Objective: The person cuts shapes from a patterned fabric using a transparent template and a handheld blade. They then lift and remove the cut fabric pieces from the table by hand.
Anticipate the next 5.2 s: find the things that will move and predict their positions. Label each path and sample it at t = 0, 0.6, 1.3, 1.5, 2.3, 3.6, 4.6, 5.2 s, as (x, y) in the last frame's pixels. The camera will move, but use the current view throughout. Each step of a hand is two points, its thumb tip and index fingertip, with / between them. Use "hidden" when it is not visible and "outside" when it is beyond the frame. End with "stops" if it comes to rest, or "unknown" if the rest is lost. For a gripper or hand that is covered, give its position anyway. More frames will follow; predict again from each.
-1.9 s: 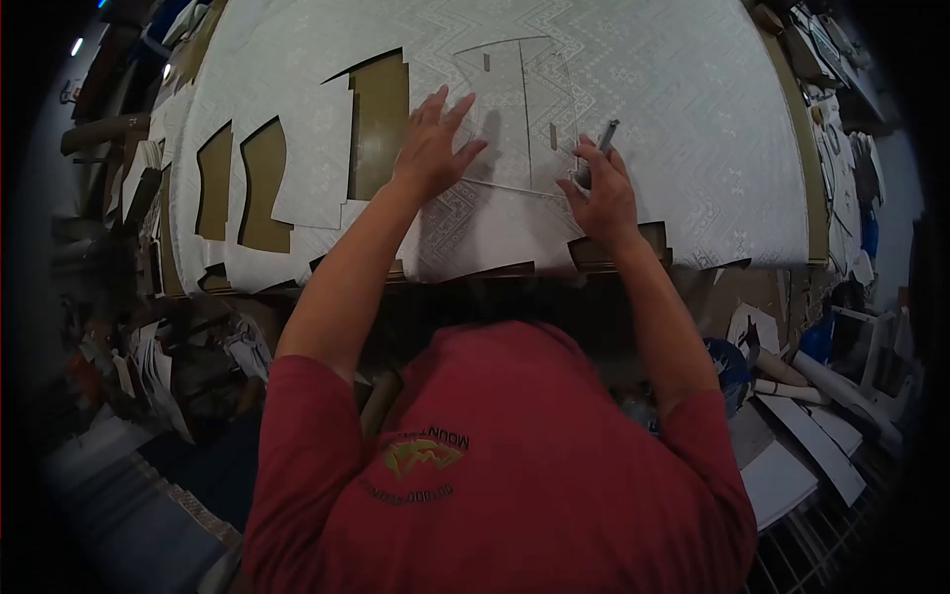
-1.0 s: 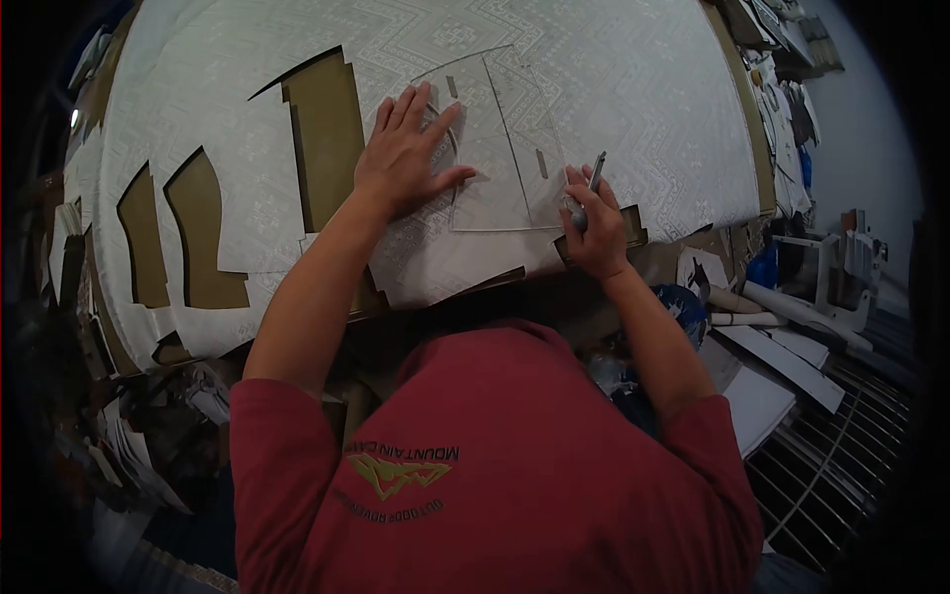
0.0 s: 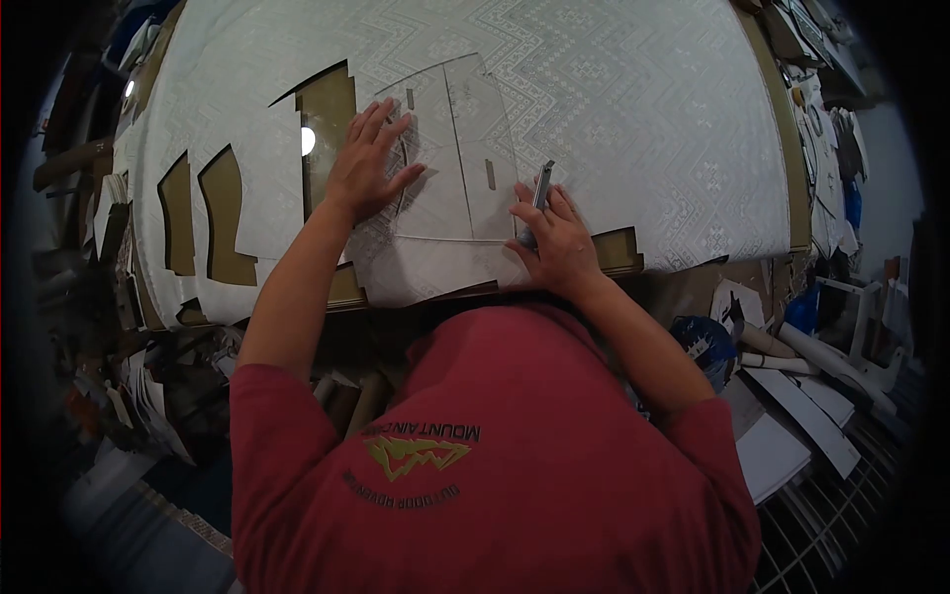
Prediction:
gray-handled cutting blade: (537, 202) (528, 201) (527, 205) (526, 201) (528, 202) (529, 203) (516, 206) (512, 208)
left hand: (419, 165)/(408, 119) (411, 173)/(394, 117) (409, 177)/(399, 123) stops
right hand: (511, 244)/(515, 209) (500, 243)/(506, 207) (500, 241)/(503, 205) (498, 242)/(503, 207) (498, 244)/(505, 209) (498, 244)/(507, 211) (488, 247)/(491, 214) (488, 247)/(488, 220)

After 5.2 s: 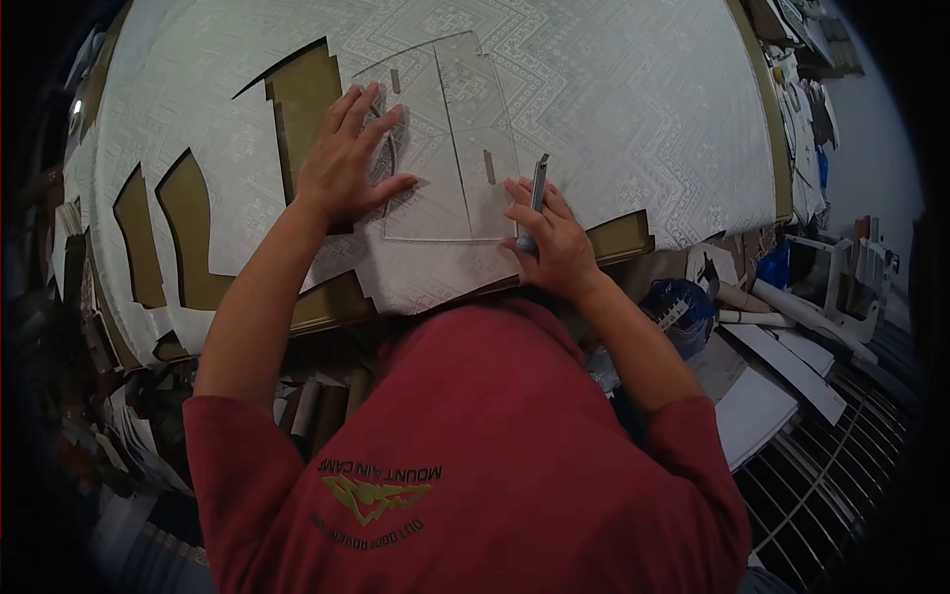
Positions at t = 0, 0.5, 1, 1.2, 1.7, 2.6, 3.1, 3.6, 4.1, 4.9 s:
transparent plastic template: (447, 141) (448, 144) (449, 144) (450, 143) (451, 143) (448, 144) (446, 145) (446, 145) (446, 145) (457, 160)

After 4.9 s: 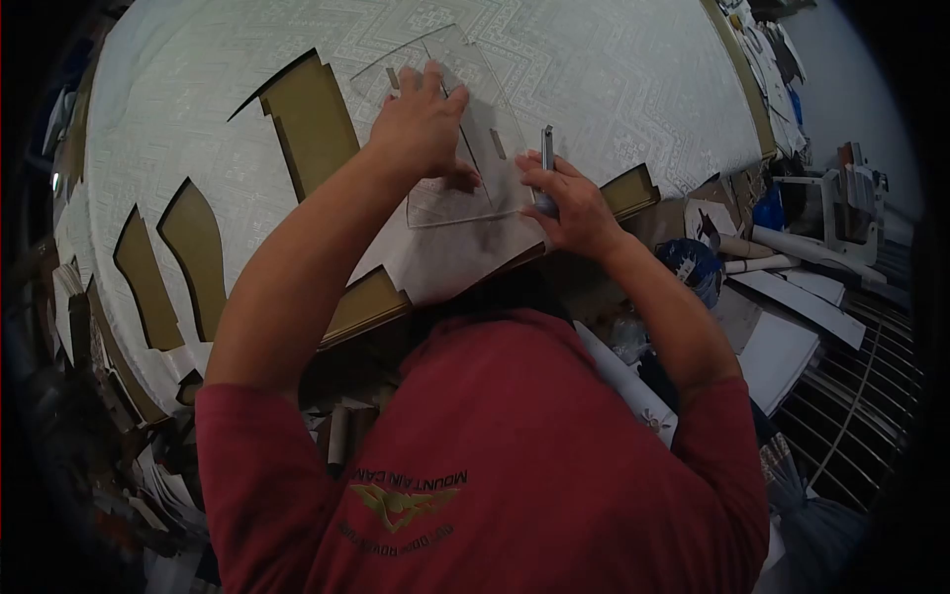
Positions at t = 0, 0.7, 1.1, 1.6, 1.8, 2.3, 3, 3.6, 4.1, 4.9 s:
gray-handled cutting blade: (546, 166) (596, 198) (589, 208) (584, 213) (581, 205) (572, 201) (517, 243) (568, 223) (555, 216) (580, 162)
left hand: (469, 177)/(457, 90) (465, 185)/(462, 78) (470, 191)/(466, 81) (469, 187)/(456, 86) (470, 188)/(461, 85) (473, 188)/(467, 86) (457, 195)/(457, 87) stops
right hand: (527, 211)/(527, 182) (579, 229)/(577, 208) (584, 212)/(576, 201) (576, 218)/(572, 204) (572, 212)/(570, 198) (567, 209)/(559, 200) (508, 248)/(505, 235) (556, 217)/(564, 215) (542, 210)/(553, 203) (573, 173)/(567, 162)

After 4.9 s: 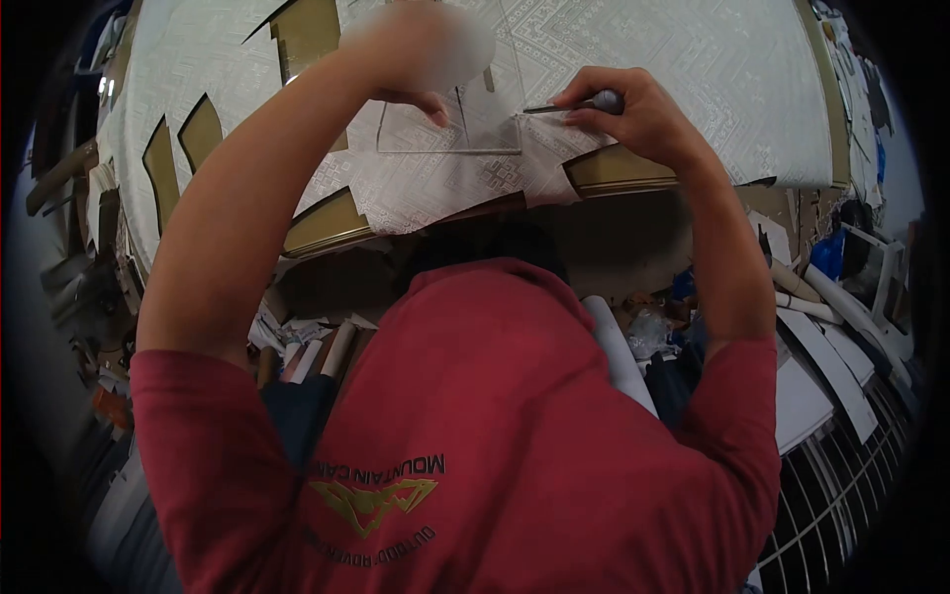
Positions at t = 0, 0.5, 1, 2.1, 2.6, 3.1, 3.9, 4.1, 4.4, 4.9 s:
gray-handled cutting blade: (577, 105) (570, 102) (575, 116) (552, 118) outside outside outside outside outside outside
right hand: (566, 117)/(561, 104) (567, 112)/(559, 101) (567, 125)/(560, 111) (538, 112)/(551, 111) outside outside outside outside outside outside

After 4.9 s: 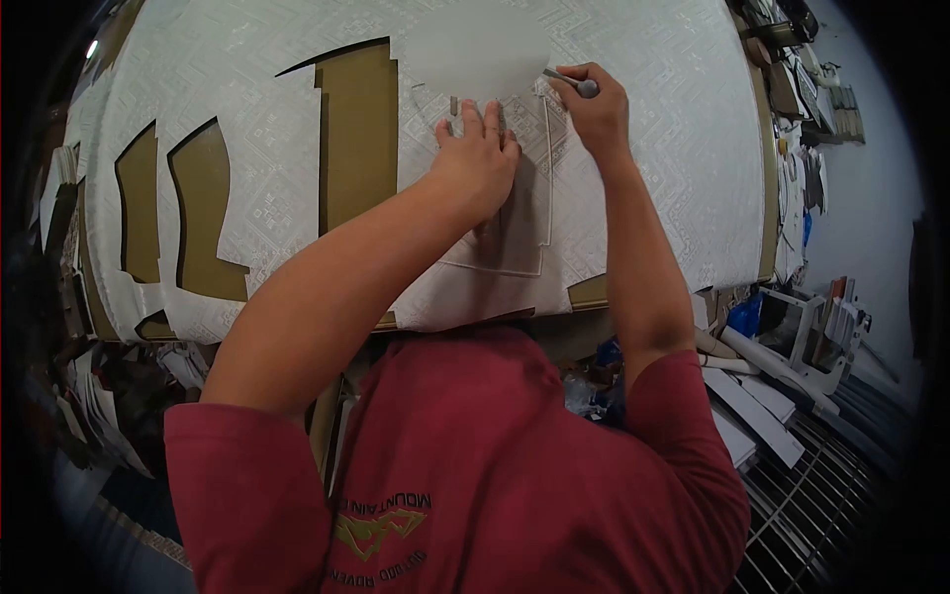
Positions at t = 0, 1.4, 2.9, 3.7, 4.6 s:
gray-handled cutting blade: (573, 83) (603, 97) (416, 276) (444, 214) (389, 272)
left hand: (474, 229)/(502, 128) (473, 231)/(505, 139) (444, 218)/(526, 152) (456, 145)/(496, 108) (456, 140)/(464, 105)
right hand: (562, 78)/(568, 75) (595, 96)/(601, 82) (407, 265)/(419, 265) (437, 210)/(453, 208) (385, 272)/(384, 261)

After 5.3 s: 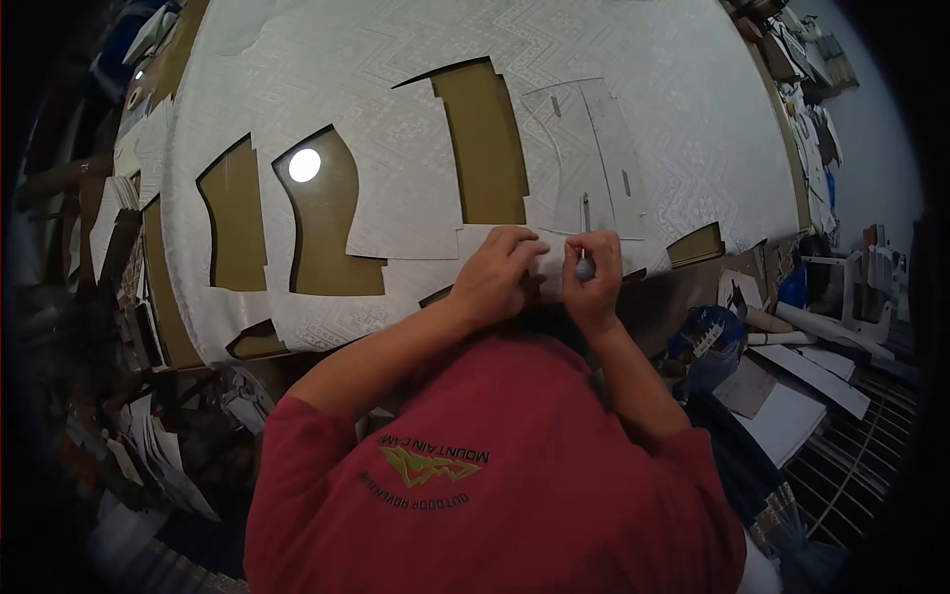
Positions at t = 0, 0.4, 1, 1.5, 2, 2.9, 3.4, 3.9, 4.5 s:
transparent plastic template: (592, 159) (624, 165) (662, 157) (655, 150) (646, 140) (647, 140) (656, 140) (675, 146) (699, 156)
gray-handled cutting blade: (586, 241) (666, 209) (693, 182) (697, 182) (686, 185) (688, 184) (688, 182) (712, 180) (727, 182)
cut white fabric piece: (592, 159) (592, 159) (607, 181) (583, 149) (473, 158) (269, 141) stops
left hand: (536, 283)/(543, 251) (594, 189)/(563, 157) (608, 157)/(560, 144) (582, 137)/(559, 136) (457, 146)/(444, 149) (242, 139)/(229, 136) (490, 120)/(478, 93) (646, 170)/(637, 131) (661, 168)/(659, 130)
right hand: (573, 248)/(576, 240) (649, 230)/(654, 212) (680, 195)/(682, 181) (682, 194)/(683, 180) (667, 186)/(676, 167) (669, 187)/(678, 167) (666, 187)/(676, 167) (696, 200)/(700, 181) (712, 196)/(718, 181)

